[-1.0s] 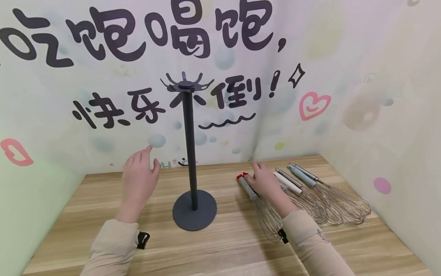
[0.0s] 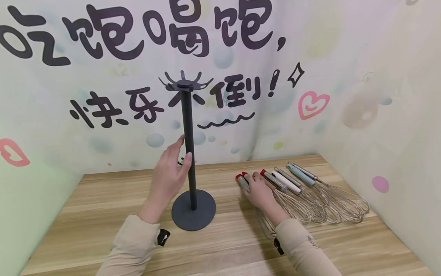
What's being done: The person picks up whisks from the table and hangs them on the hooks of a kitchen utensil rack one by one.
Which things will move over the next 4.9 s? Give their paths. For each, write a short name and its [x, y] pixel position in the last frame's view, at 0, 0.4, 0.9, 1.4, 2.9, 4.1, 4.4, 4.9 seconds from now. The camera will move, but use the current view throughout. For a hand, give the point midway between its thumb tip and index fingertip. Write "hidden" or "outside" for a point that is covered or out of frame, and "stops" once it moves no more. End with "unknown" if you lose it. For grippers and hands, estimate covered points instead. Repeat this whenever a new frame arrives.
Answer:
small steel whisk with red cap: [256, 204] [256, 204] [255, 205] [252, 205] [248, 198] [248, 186] [245, 181] [243, 172]
left hand: [186, 146] [192, 146] [192, 148] [192, 152] [193, 153] [194, 154] [193, 154] [193, 158]
right hand: [244, 182] [246, 187] [246, 190] [244, 193] [241, 187] [241, 172] [240, 167] [240, 158]

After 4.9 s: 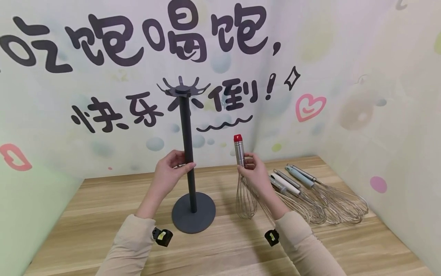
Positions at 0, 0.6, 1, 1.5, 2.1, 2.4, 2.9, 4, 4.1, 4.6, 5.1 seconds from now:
small steel whisk with red cap: [242, 173] [241, 165] [241, 156] [242, 146] [239, 137] [234, 135] [227, 132] [227, 132] [226, 132] [217, 139] [208, 140]
right hand: [239, 160] [240, 151] [240, 144] [241, 133] [237, 124] [231, 122] [223, 120] [221, 119] [220, 120] [211, 125] [205, 131]

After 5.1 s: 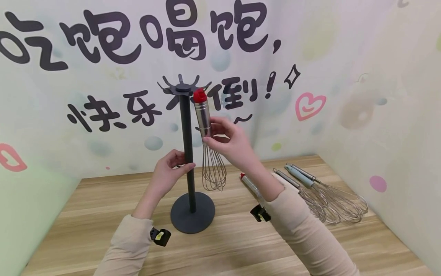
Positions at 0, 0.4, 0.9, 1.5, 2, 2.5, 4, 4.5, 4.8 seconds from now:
right hand: [205, 130] [203, 132] [204, 135] [216, 141] [234, 161] [244, 172] [253, 186] stops

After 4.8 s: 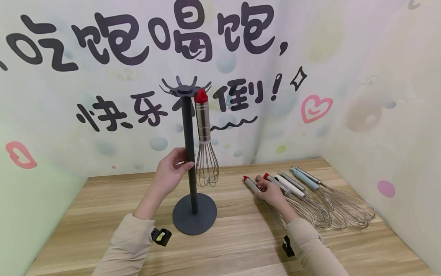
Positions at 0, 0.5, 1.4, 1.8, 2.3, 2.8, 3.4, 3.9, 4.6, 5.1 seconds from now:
larger steel whisk with red cap: [266, 201] [266, 201] [264, 197] [260, 191] [253, 179] [250, 172] [248, 164] [251, 156] [248, 144] [244, 138]
right hand: [256, 189] [255, 189] [254, 184] [249, 176] [246, 165] [244, 159] [243, 150] [247, 139] [246, 129] [242, 124]

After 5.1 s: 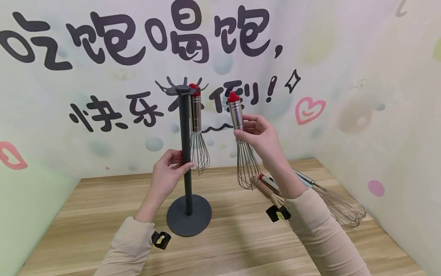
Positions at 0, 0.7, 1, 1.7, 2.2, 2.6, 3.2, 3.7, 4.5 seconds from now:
larger steel whisk with red cap: [240, 138] [233, 129] [231, 128] [231, 125] [227, 129] [220, 134] [215, 135] [212, 136] [208, 137]
right hand: [238, 125] [227, 116] [225, 115] [224, 113] [219, 117] [214, 120] [211, 123] [210, 124] [206, 129]

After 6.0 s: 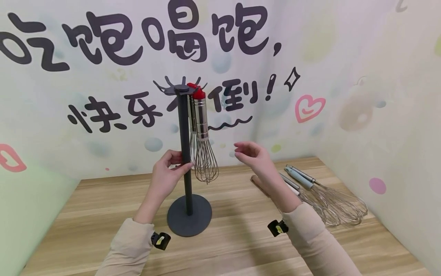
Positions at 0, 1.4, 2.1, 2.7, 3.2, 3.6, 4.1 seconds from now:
right hand: [234, 149] [261, 173] [268, 180] [269, 183] [268, 183] [266, 185] [265, 188]

